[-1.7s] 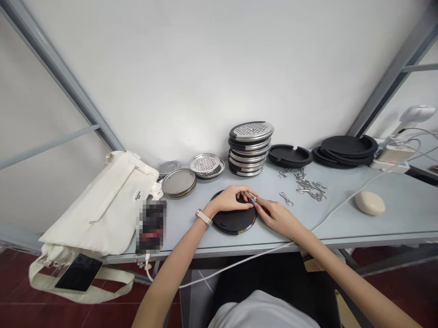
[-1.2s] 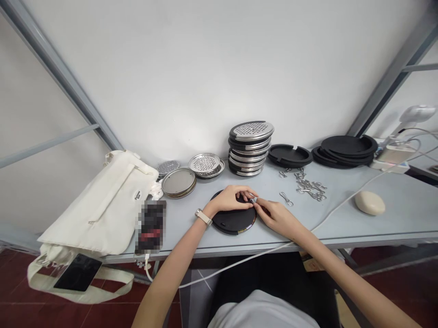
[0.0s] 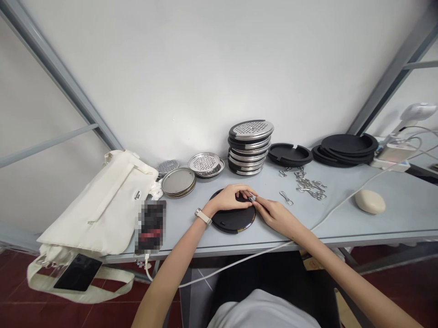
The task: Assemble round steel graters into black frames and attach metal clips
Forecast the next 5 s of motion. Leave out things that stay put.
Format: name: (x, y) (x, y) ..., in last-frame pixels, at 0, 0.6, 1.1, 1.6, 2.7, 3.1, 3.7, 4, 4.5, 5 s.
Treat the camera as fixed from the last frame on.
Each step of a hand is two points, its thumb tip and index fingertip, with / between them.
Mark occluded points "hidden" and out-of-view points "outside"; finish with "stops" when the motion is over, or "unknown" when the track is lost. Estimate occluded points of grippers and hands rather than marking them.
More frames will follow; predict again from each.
right hand: (255, 204)/(251, 207) (255, 205)/(253, 210) (256, 206)/(256, 212) (257, 206)/(258, 213) (255, 204)/(254, 210) stops

